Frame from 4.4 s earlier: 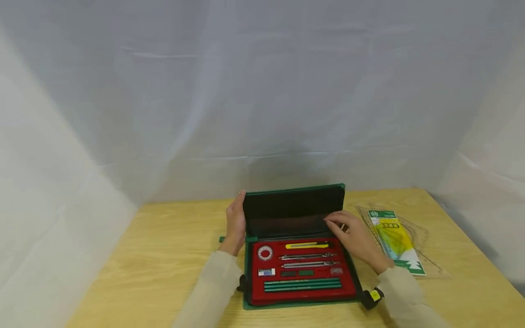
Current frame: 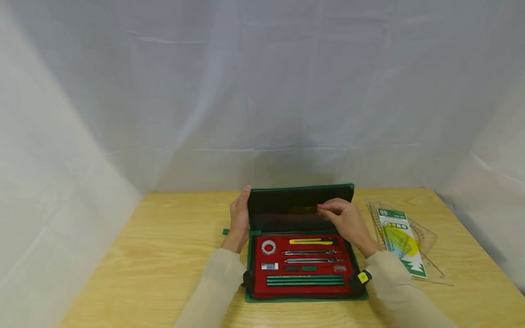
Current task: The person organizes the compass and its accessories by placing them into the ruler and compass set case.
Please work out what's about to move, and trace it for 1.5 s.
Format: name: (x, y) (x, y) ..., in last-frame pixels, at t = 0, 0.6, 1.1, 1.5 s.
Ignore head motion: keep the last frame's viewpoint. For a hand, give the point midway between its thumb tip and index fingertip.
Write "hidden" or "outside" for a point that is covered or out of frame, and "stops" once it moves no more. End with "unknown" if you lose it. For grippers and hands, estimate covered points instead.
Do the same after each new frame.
right hand: (310, 208) (306, 218) (306, 220) (322, 220)

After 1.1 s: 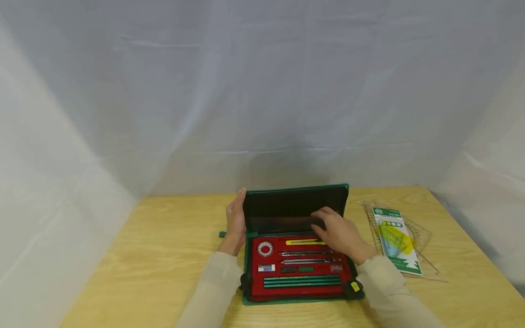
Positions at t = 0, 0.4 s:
right hand: (303, 220) (318, 220)

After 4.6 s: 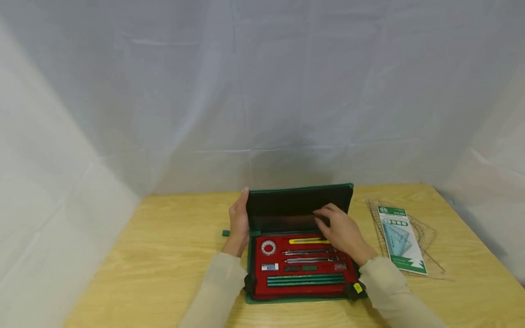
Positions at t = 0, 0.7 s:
right hand: (305, 216) (335, 219)

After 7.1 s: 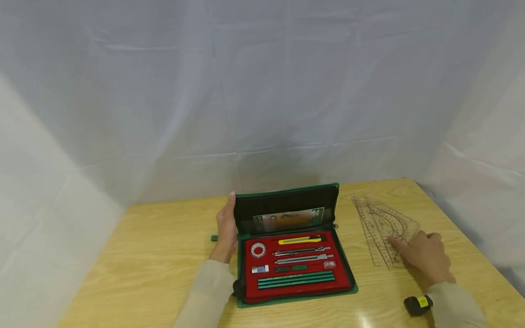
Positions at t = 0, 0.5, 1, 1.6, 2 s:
clear set square with protractor: (392, 228) (389, 229) (392, 221) (404, 217) (365, 213)
right hand: (391, 238) (390, 243) (401, 233) (410, 230) (385, 223)

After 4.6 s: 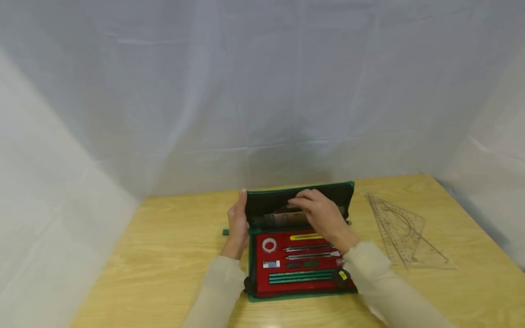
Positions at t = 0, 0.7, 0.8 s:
right hand: (286, 204) (290, 214) (294, 215)

